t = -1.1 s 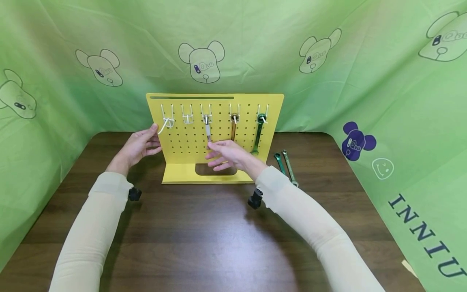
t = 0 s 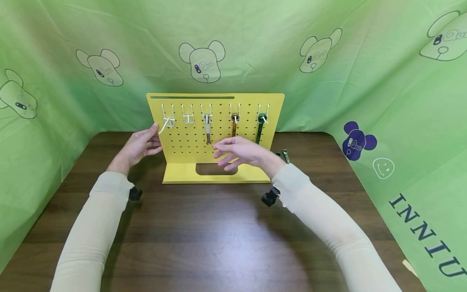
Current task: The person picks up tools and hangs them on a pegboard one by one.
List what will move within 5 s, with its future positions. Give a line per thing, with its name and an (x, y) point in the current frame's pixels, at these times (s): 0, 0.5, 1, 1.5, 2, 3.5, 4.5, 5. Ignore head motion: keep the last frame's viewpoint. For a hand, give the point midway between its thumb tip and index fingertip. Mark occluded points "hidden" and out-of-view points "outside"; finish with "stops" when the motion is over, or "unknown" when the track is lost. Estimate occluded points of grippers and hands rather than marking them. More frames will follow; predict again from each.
large silver wrench: (287, 159) (287, 159) (287, 159) (287, 159) (287, 159) (293, 168) (294, 168) (297, 169)
right hand: (227, 148) (260, 144) (288, 144) (299, 150) (302, 157) (299, 163) (301, 164) (303, 166)

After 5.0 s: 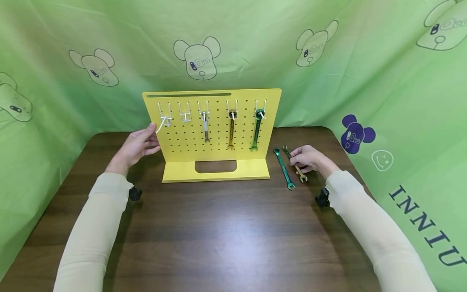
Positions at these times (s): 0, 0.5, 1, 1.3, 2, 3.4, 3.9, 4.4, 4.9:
large silver wrench: (295, 164) (290, 161) (272, 163) (255, 162) (208, 151) (195, 141) (192, 138) (189, 136) (189, 132)
right hand: (302, 161) (297, 158) (278, 161) (260, 159) (216, 150) (205, 141) (207, 150) (204, 155) (204, 152)

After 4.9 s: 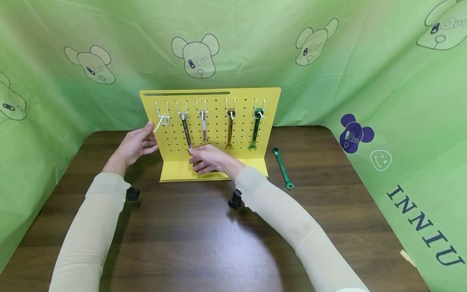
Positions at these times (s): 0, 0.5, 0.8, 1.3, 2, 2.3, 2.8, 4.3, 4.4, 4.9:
right hand: (202, 152) (203, 153) (205, 153) (213, 153) (261, 144) (281, 145) (297, 154) (292, 166) stops

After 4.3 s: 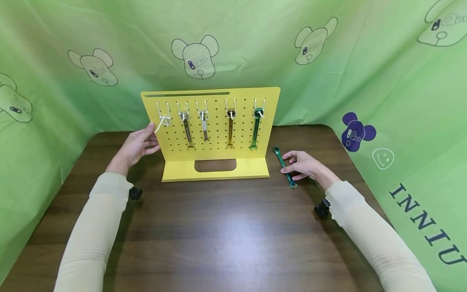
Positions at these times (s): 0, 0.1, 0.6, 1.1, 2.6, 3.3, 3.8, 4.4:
teal wrench: (285, 168) (285, 168) (286, 168) (286, 168) (264, 171) (228, 170) (201, 165) (180, 155)
right hand: (293, 165) (294, 165) (295, 165) (296, 166) (272, 173) (237, 170) (209, 167) (189, 157)

